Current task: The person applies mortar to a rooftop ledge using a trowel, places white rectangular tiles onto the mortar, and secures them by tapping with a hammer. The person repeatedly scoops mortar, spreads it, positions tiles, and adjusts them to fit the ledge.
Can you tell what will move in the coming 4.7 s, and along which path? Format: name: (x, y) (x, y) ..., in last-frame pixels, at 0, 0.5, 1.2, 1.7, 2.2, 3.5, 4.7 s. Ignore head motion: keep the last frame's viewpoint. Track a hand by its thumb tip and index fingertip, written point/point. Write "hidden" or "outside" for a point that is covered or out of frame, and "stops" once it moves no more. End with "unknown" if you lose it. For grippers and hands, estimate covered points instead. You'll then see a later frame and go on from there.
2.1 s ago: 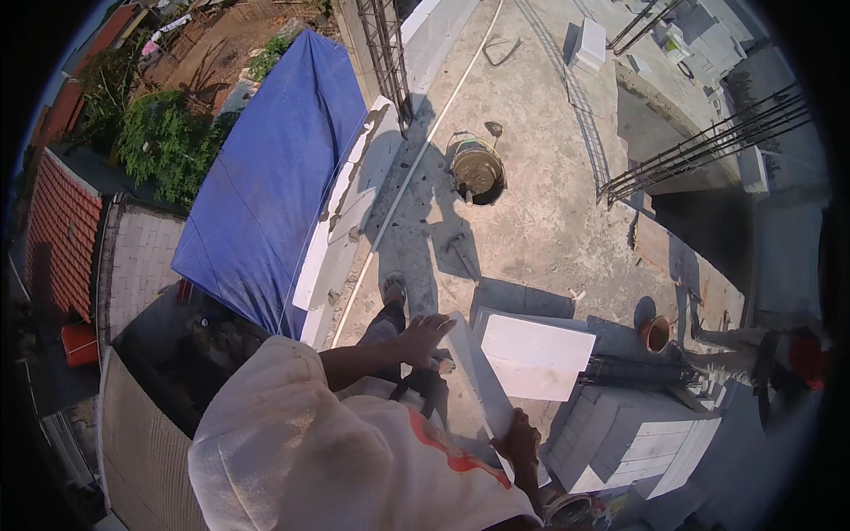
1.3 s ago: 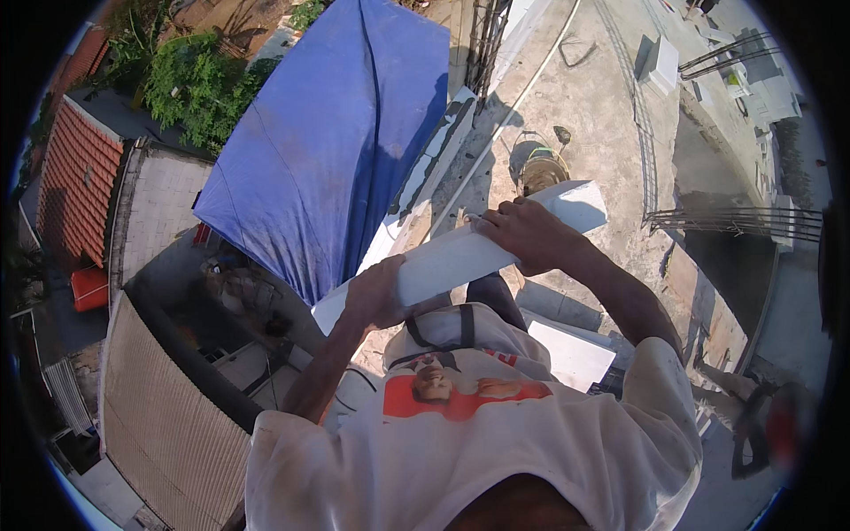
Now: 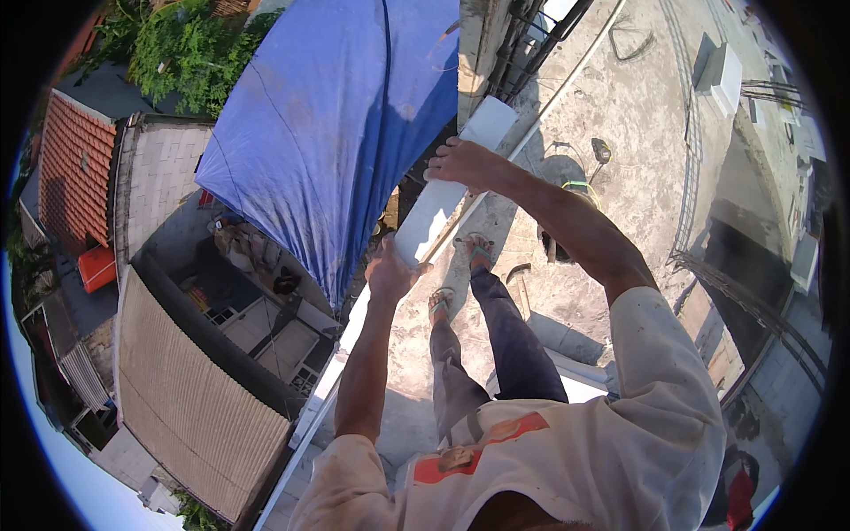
white rectangular block: (453, 182) (452, 170) (446, 166) (445, 174) (453, 160) stops
claw hammer with wooden handle: (522, 287) (522, 287) (522, 287) (522, 287) (522, 287) (527, 282) (486, 333)
left hand: (428, 267)/(387, 234) (430, 250)/(392, 220) (428, 249)/(393, 222) (430, 250)/(394, 219) (399, 276)/(353, 248) (440, 393)/(430, 371) (407, 258)/(382, 219)
right hand: (463, 178)/(434, 174) (462, 164)/(430, 159) (470, 166)/(427, 158) (450, 157)/(425, 152) (487, 228)/(482, 186) (521, 296)/(531, 288) (479, 349)/(483, 352)

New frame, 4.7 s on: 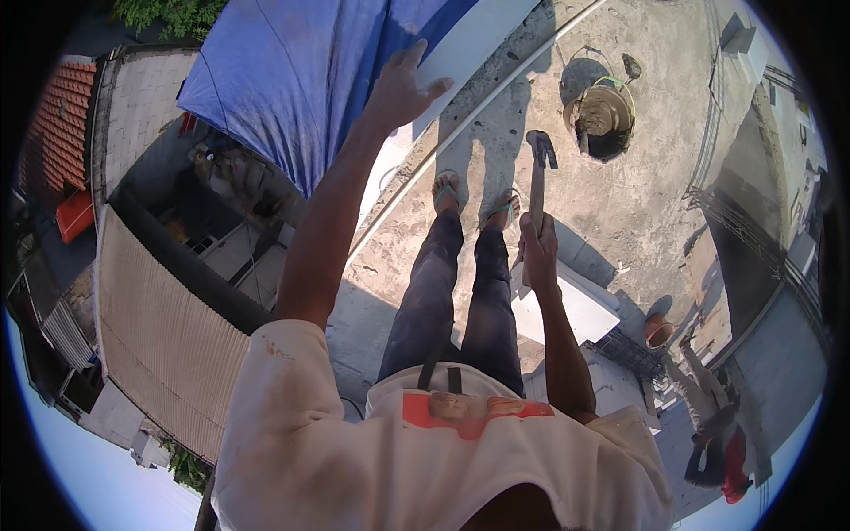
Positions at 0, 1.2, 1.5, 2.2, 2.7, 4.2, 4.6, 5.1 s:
white rectangular block: (462, 56) (462, 56) (462, 56) (462, 56) (462, 56) (451, 73) (454, 69) (465, 57)
claw hammer with wooden handle: (538, 192) (479, 181) (551, 117) outside outside (486, 82) (490, 81) (512, 69)
left hand: (449, 84)/(420, 44) (469, 89)/(452, 21) (480, 64)/(483, 2) (468, 59)/(481, 4) (473, 57)/(484, 3) (401, 124)/(391, 111) (403, 127)/(392, 115) (407, 125)/(399, 112)
right hand: (526, 215)/(527, 223) (480, 173)/(464, 183) (537, 137)/(560, 122) (560, 39)/outside (568, 38)/outside (508, 126)/(498, 82) (513, 128)/(505, 82) (527, 114)/(525, 79)

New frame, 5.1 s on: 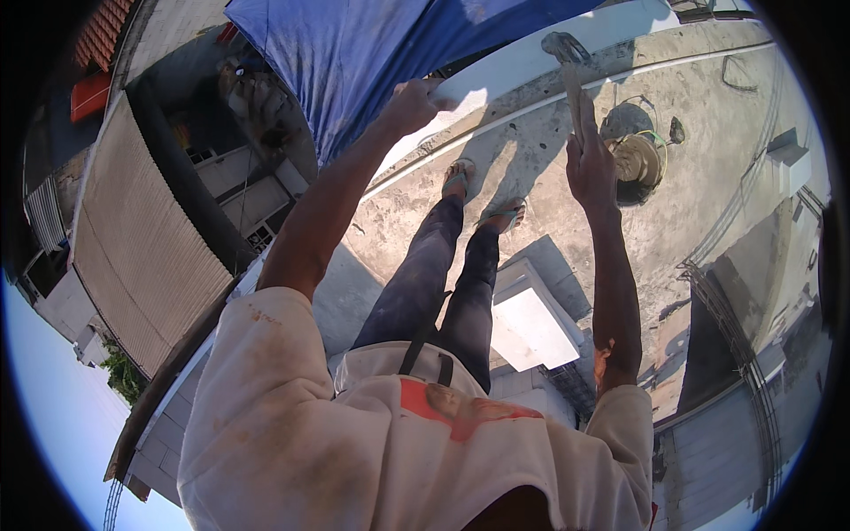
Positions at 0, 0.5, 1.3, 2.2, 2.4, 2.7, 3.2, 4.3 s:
white rectangular block: (531, 64) (551, 74) (537, 50) (525, 23) stops
claw hammer with wooden handle: (574, 93) (578, 98) (527, 65) (455, 55) (455, 55) (455, 55) (455, 55) hidden
black mortar bucket: (632, 169) (632, 169) (632, 169) (632, 169) (632, 169) (630, 171) (614, 202) (555, 285)
left hand: (453, 105)/(450, 90) (460, 107)/(455, 95) (441, 105)/(445, 86) (438, 314)/(410, 289) (444, 323)/(412, 299) (461, 323)/(427, 308) (463, 293)/(453, 280) (387, 313)/(381, 299)
right hand: (573, 139)/(583, 107) (576, 141)/(592, 102) (496, 94)/(548, 83) (631, 159)/(643, 137) (651, 154)/(652, 125) (646, 170)/(652, 169) (614, 238)/(623, 226) (565, 323)/(574, 298)

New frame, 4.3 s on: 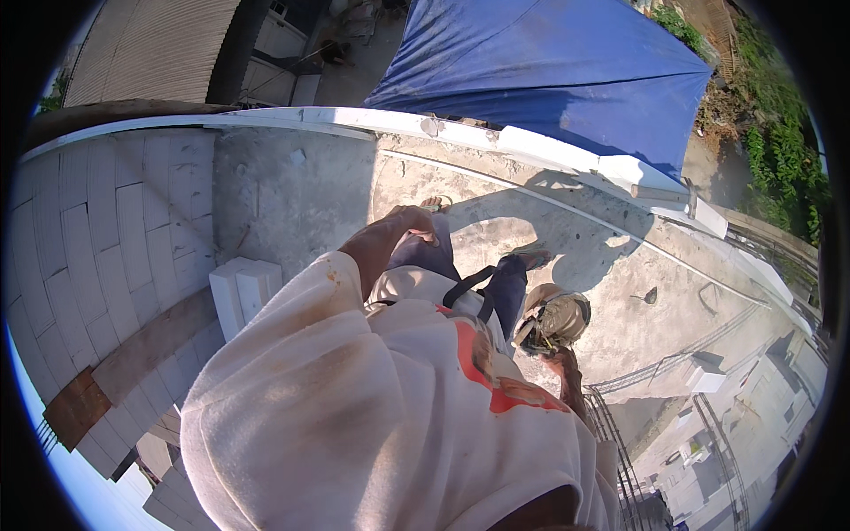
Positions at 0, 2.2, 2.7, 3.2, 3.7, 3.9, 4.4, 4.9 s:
black mortar bucket: (552, 321) (443, 237) stops
pointed mortar trowel: (530, 325) (460, 257) (417, 288) (413, 279) (451, 129) (445, 119) (457, 119) (429, 124)
left hand: (437, 243)/(428, 229) (348, 165)/(339, 152) (357, 166)/(351, 150) (349, 161)/(343, 147) stops
right hand: (538, 355)/(550, 342) (444, 261)/(451, 269) (405, 295)/(400, 298) (391, 277)/(400, 280) (419, 147)/(431, 148) (425, 135)/(439, 136) (431, 131)/(434, 133) (418, 138)/(419, 144)

